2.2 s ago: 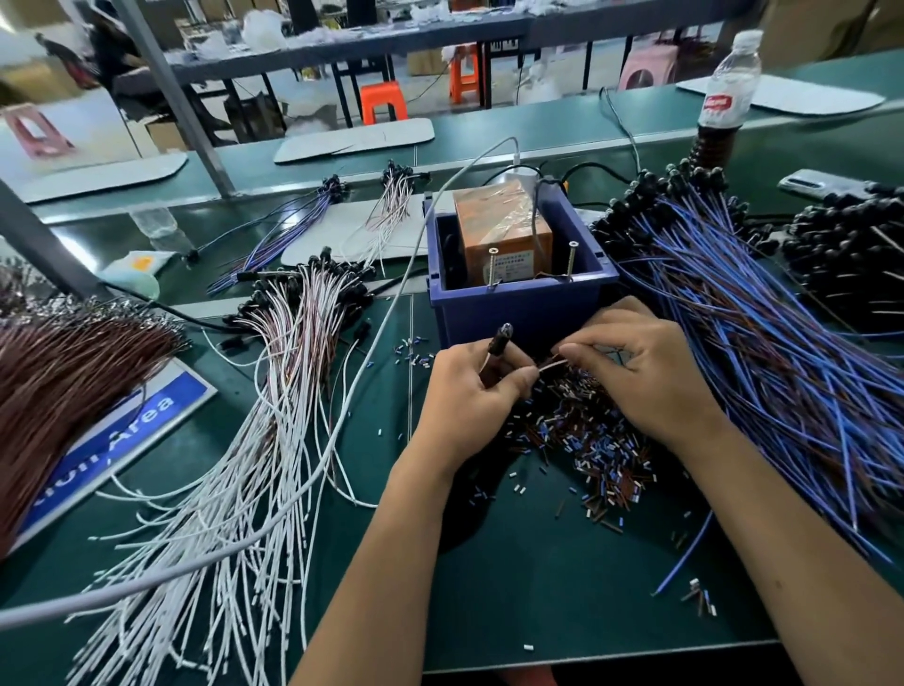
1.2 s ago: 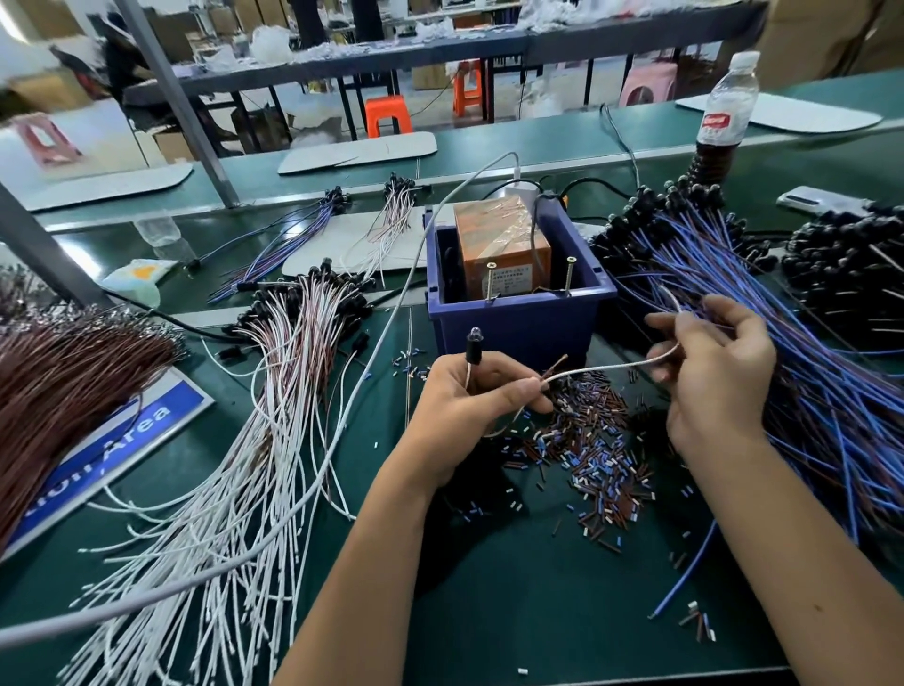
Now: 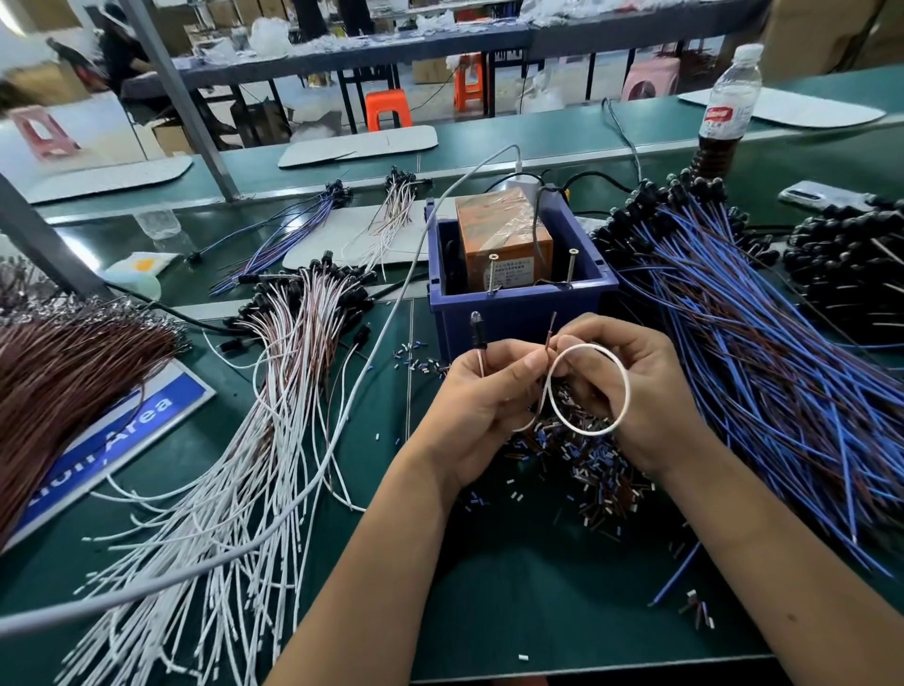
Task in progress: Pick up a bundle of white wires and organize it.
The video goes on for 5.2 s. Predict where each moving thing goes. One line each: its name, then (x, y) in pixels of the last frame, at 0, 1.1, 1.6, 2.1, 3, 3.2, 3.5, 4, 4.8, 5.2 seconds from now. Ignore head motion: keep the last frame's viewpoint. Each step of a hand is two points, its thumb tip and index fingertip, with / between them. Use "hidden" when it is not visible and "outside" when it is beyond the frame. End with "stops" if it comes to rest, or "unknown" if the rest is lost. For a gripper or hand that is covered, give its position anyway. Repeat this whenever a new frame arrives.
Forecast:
small bulb with white and brown wires: (555, 362) (556, 356) (527, 294) (531, 295) (858, 248) outside outside outside hidden hidden
left hand: (542, 358)/(556, 371) (541, 352)/(553, 360) (461, 302)/(463, 299) (473, 300)/(484, 300) (736, 238)/(744, 249) outside outside outside outside outside
right hand: (558, 340)/(553, 350) (554, 345)/(551, 344) (603, 266)/(594, 269) (587, 275)/(578, 278) outside outside outside outside outside outside

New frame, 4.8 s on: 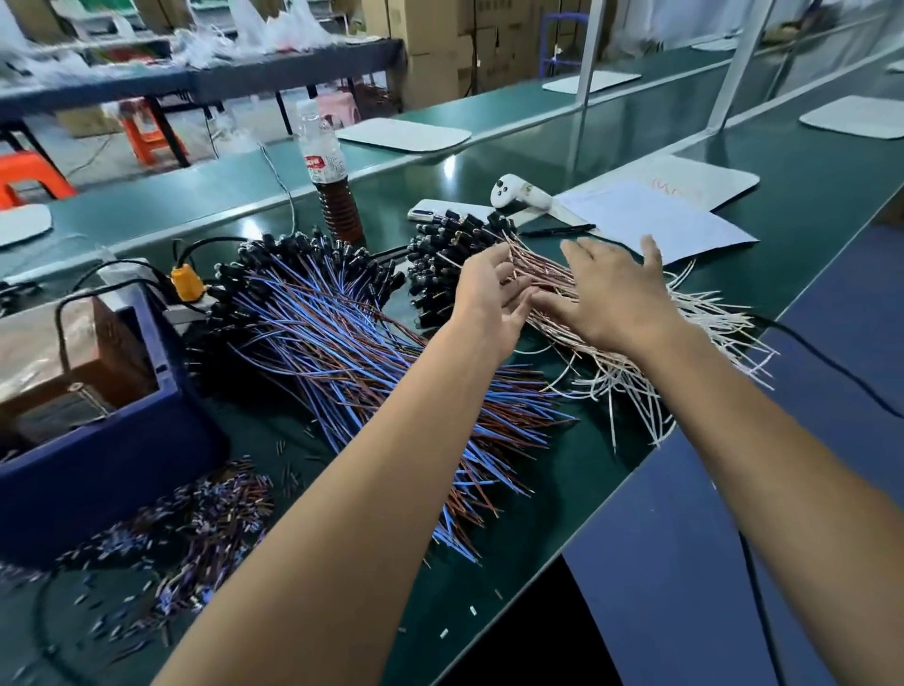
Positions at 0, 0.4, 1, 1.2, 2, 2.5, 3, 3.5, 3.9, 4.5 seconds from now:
left hand: (511, 250)/(521, 267) (507, 240)/(515, 275) (515, 240)/(516, 266) (500, 245)/(512, 261) outside outside outside outside outside outside
right hand: (529, 289)/(570, 245) (636, 339)/(641, 338) (561, 322)/(571, 317) (566, 324)/(565, 325) outside outside outside outside outside outside

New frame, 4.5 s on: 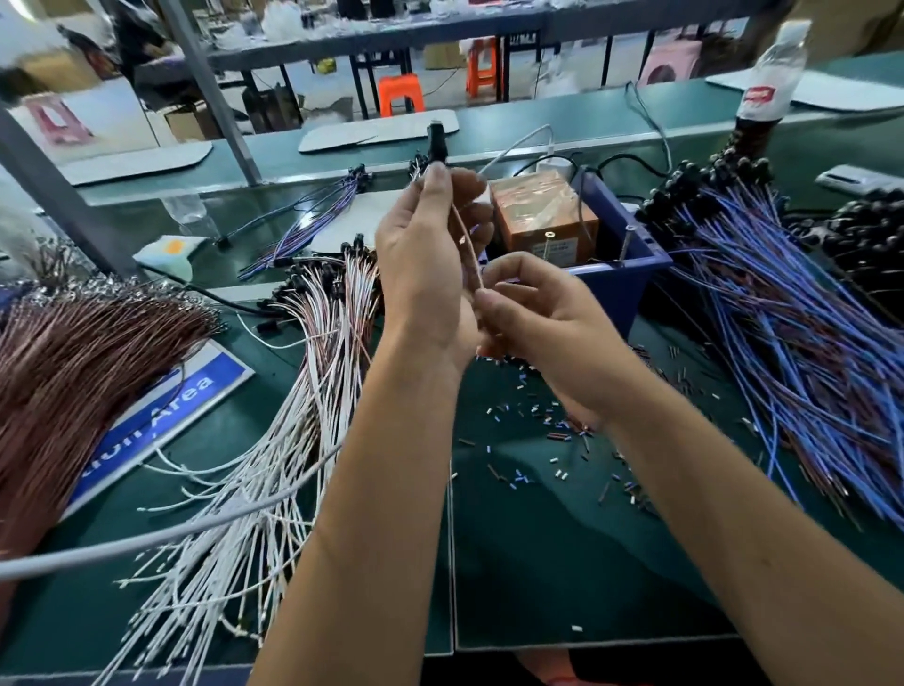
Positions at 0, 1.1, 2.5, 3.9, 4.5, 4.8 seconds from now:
small bulb with white and brown wires: (472, 257) (578, 348) (566, 311) (500, 395) (515, 388) (595, 355)
left hand: (440, 181)/(480, 194) (563, 360)/(571, 347) (534, 321)/(576, 333) (537, 315)/(548, 353) (520, 298)/(549, 335) (546, 279)/(572, 319)
right hand: (478, 300)/(477, 298) (593, 331)/(597, 331) (640, 292)/(611, 327) (600, 302)/(579, 328) (613, 290)/(608, 301) (561, 328)/(559, 351)

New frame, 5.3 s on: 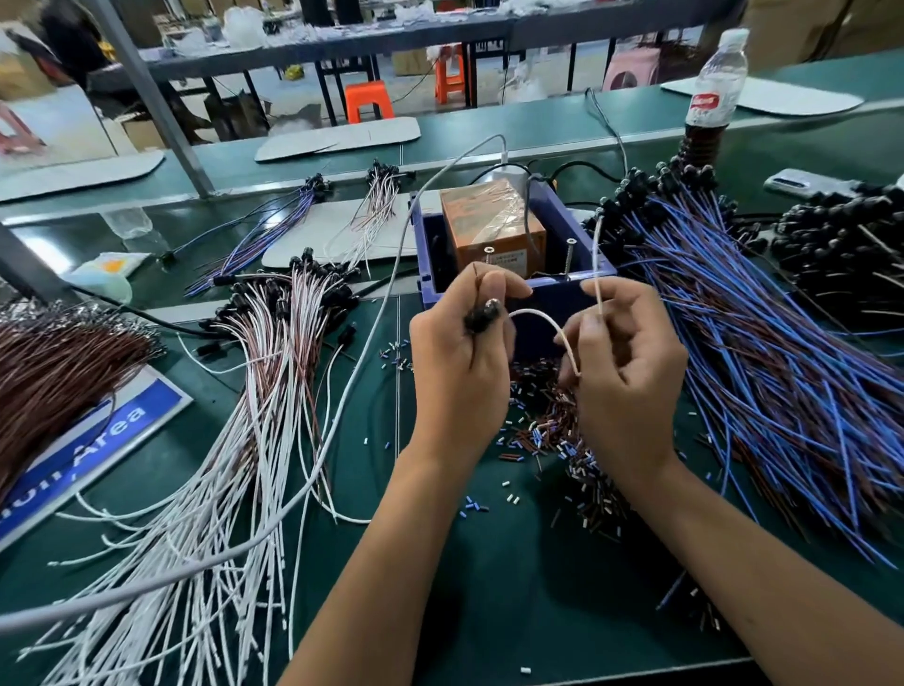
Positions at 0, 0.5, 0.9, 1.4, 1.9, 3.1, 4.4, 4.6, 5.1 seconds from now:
small bulb with white and brown wires: (544, 317) (539, 325) (527, 348) (525, 355) (526, 353) outside hidden hidden hidden
left hand: (486, 277)/(516, 301) (482, 306)/(488, 301) (462, 291)/(481, 310) (462, 314)/(466, 301) (470, 310)/(482, 318) outside outside outside outside
right hand: (592, 310)/(584, 294) (598, 333)/(585, 288) (589, 342)/(573, 300) (587, 343)/(570, 303) (590, 341)/(566, 302) outside outside outside outside

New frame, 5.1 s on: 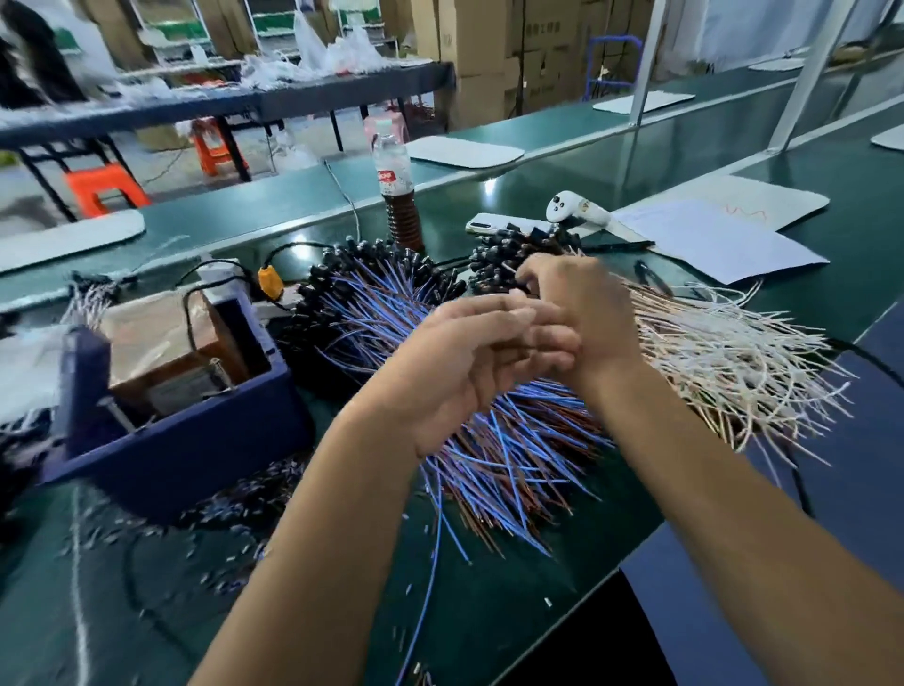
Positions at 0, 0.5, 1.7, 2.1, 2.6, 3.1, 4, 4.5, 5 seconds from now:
small bulb with white and brown wires: hidden hidden outside outside (174, 579) (190, 453) (135, 496) (158, 467) (272, 435)
left hand: (533, 324)/(562, 327) outside outside outside outside outside outside outside (236, 483)/(225, 501)
right hand: (523, 286)/(525, 292) (81, 604)/(51, 598) outside/(2, 627) outside (103, 558)/(23, 542) (202, 414)/(186, 445) (153, 579)/(109, 526) (167, 507)/(164, 492) (226, 449)/(240, 437)

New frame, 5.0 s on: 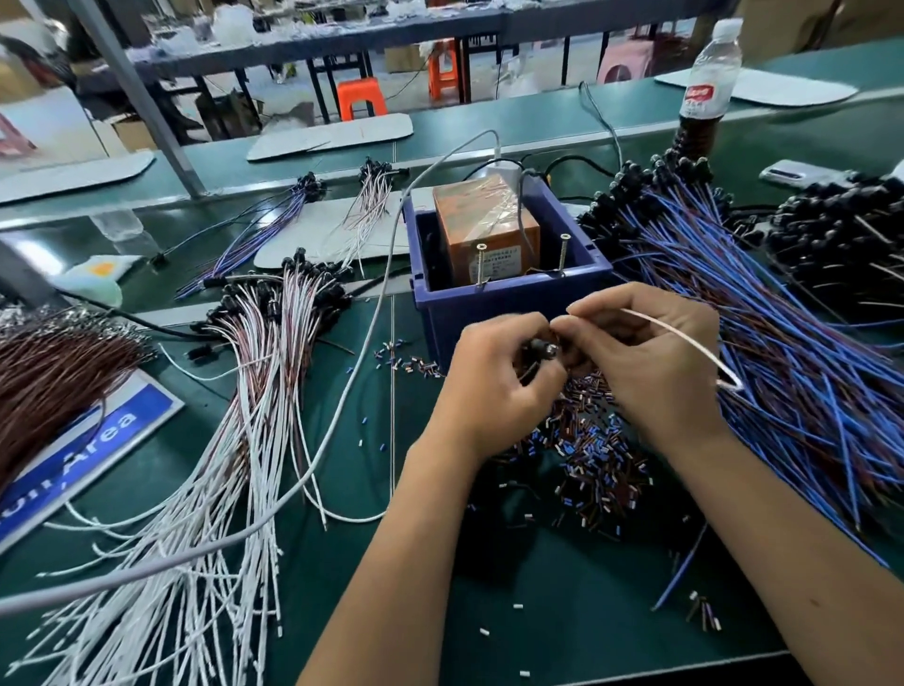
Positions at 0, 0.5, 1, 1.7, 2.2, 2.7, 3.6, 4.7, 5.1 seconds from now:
small bulb with white and brown wires: (600, 322) (568, 329) (560, 338) (566, 339) (576, 328) (556, 421) (557, 436) (560, 443) (545, 429)
left hand: (547, 356)/(539, 367) (518, 341)/(519, 362) (517, 336)/(520, 371) (524, 338)/(527, 375) (485, 310)/(499, 340) (539, 330)/(564, 351) (530, 325)/(550, 355) (483, 297)/(499, 310) (444, 291)/(441, 302)
right hand: (555, 321)/(569, 315) (553, 333)/(552, 328) (580, 310)/(574, 320) (586, 308)/(576, 326) (724, 250)/(677, 271) (529, 364)/(536, 421) (602, 295)/(581, 315) (590, 300)/(589, 313) (596, 283)/(593, 302)

